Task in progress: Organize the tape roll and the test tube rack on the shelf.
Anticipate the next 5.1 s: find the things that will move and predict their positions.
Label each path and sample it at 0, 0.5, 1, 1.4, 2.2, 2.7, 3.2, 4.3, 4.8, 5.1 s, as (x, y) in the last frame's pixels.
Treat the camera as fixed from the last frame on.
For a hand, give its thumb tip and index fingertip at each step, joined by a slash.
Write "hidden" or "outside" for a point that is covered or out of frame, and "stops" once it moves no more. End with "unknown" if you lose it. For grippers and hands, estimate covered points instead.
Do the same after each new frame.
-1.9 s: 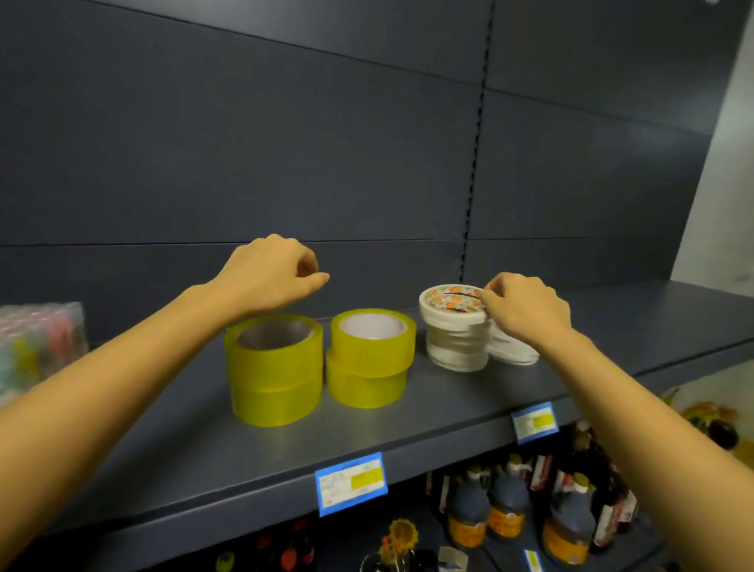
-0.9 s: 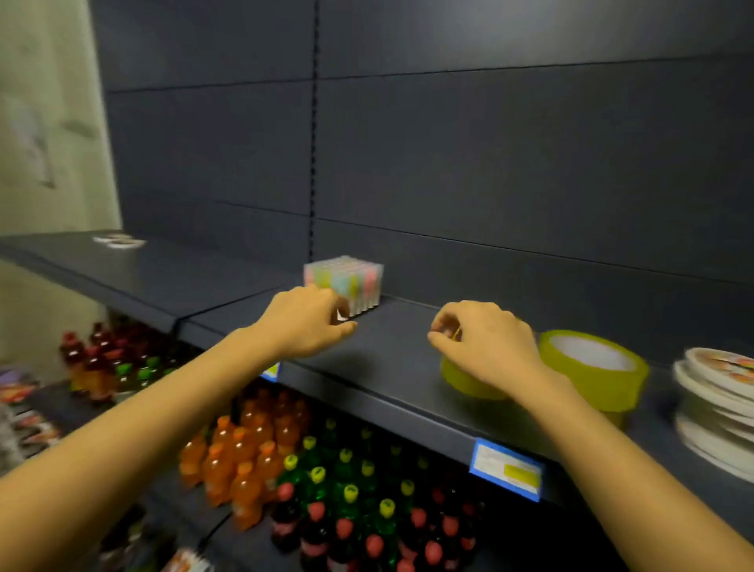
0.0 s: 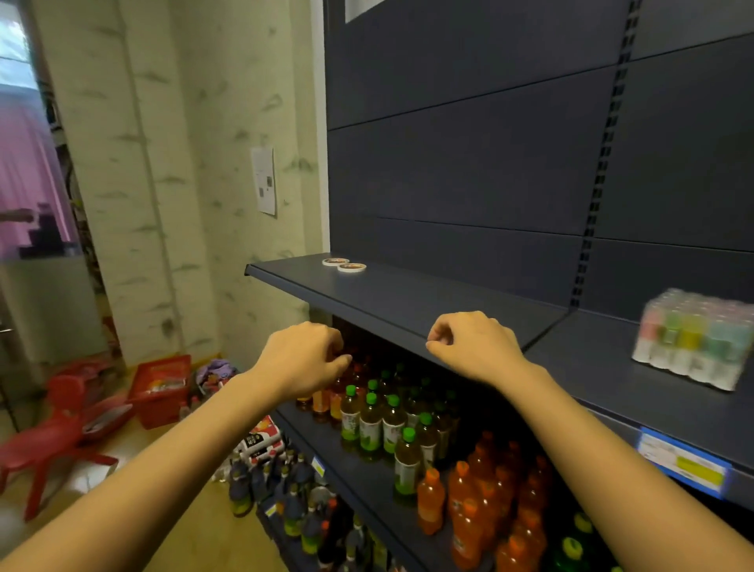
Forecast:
thin white tape roll: (352, 268) (352, 268) (352, 268) (349, 268) (375, 280) (403, 292) (508, 354) hidden hidden hidden
thin white tape roll: (336, 262) (336, 262) (336, 262) (336, 262) (336, 262) (364, 273) (464, 316) outside hidden hidden
left hand: (357, 344)/(345, 337) (305, 305)/(299, 301) (299, 268)/(296, 268) (300, 262)/(299, 263) (326, 249)/(320, 258) (351, 258)/(343, 267) (441, 291)/(421, 298) outside unknown
right hand: (426, 333)/(424, 334) (348, 292)/(350, 294) (346, 269)/(353, 274) (342, 252)/(353, 267) (367, 270)/(366, 275) (392, 281)/(390, 289) (500, 341)/(499, 358) unknown

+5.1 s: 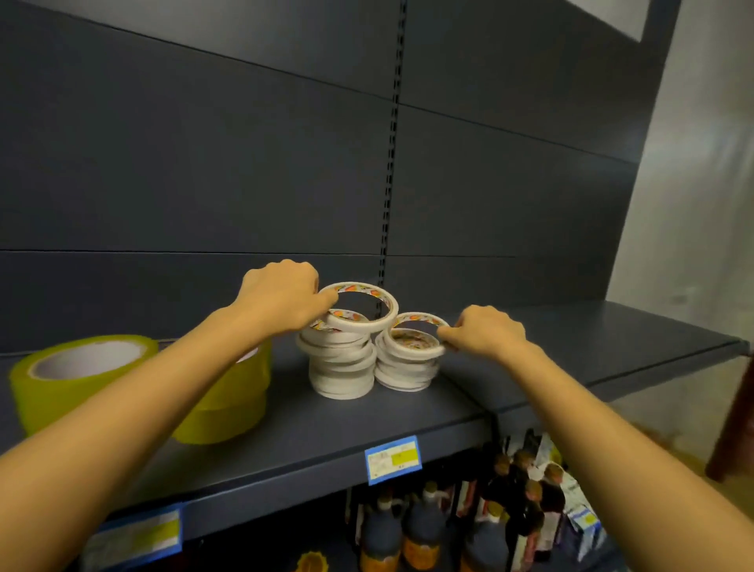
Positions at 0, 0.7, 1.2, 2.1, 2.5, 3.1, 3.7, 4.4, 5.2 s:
thin white tape roll: (358, 307) (411, 317) (417, 326) stops
left hand: (335, 281)/(309, 306) (384, 297)/(372, 306) (401, 291)/(386, 298) (391, 329)/(390, 332) (383, 319)/(402, 323) (372, 321)/(389, 324) (383, 305)/(405, 319) (380, 310)/(404, 319) (385, 306)/(404, 325)
right hand: (438, 329)/(456, 344) (451, 303)/(480, 326) (444, 302)/(471, 323) (444, 310)/(406, 331) (435, 310)/(396, 331) (430, 311)/(397, 323) (437, 307)/(405, 314) (433, 305)/(403, 314) (436, 303)/(403, 322)

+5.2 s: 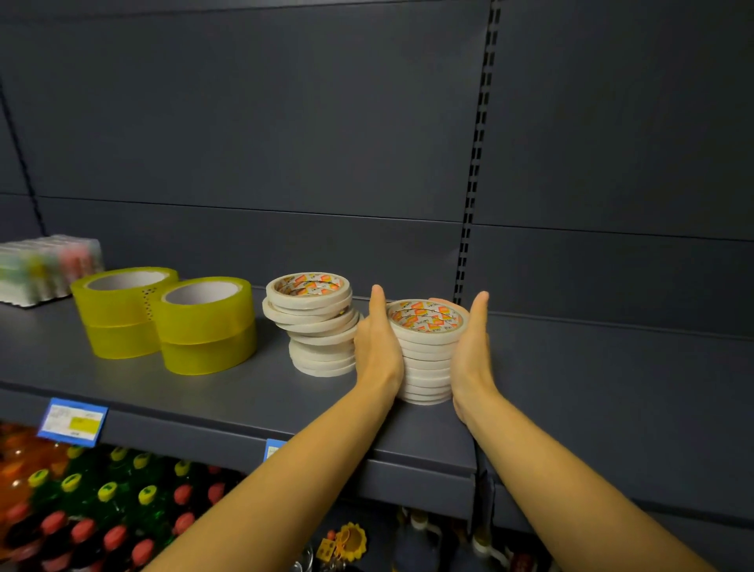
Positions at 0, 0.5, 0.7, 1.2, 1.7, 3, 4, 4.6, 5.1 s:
left hand: (380, 279)/(419, 311) (387, 300)/(408, 308) (269, 277)/(277, 265) (261, 269)/(307, 283) (280, 267)/(322, 284) (284, 268)/(320, 279) (279, 265)/(322, 285) (265, 264)/(302, 266) (137, 278)/(155, 265)
right hand: (480, 291)/(424, 308) (502, 284)/(473, 282) (473, 281)/(455, 271) (342, 290)/(366, 276) (359, 292)/(343, 302) (365, 289)/(334, 299) (355, 270)/(333, 291) (359, 278)/(358, 265) (217, 293)/(220, 265)

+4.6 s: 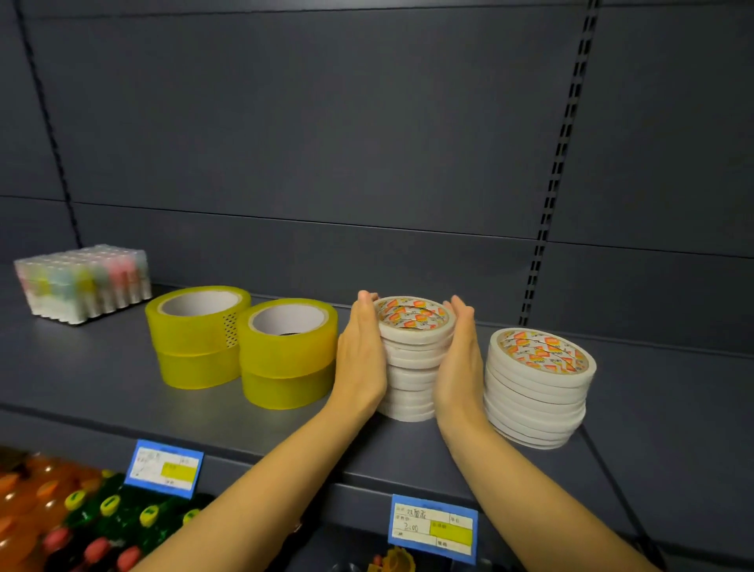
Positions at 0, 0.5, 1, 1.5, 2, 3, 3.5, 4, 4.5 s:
rack of pastel tubes: (82, 283) (82, 283) (82, 283) (82, 283) (82, 283) (82, 283) (96, 286) (119, 296) (84, 312)
left hand: (359, 290)/(389, 290) (234, 309)/(249, 293) (234, 297)/(251, 286) (264, 304)/(261, 289) (258, 301)/(253, 283) (145, 287)/(195, 296) outside/(7, 251) (19, 316)/(52, 301) outside
right hand: (463, 307)/(450, 289) (331, 329)/(327, 295) (345, 314)/(328, 318) (348, 312)/(336, 315) (342, 314)/(341, 320) (162, 352)/(208, 296) (45, 320)/(81, 292) (34, 327)/(77, 293) outside/(29, 302)

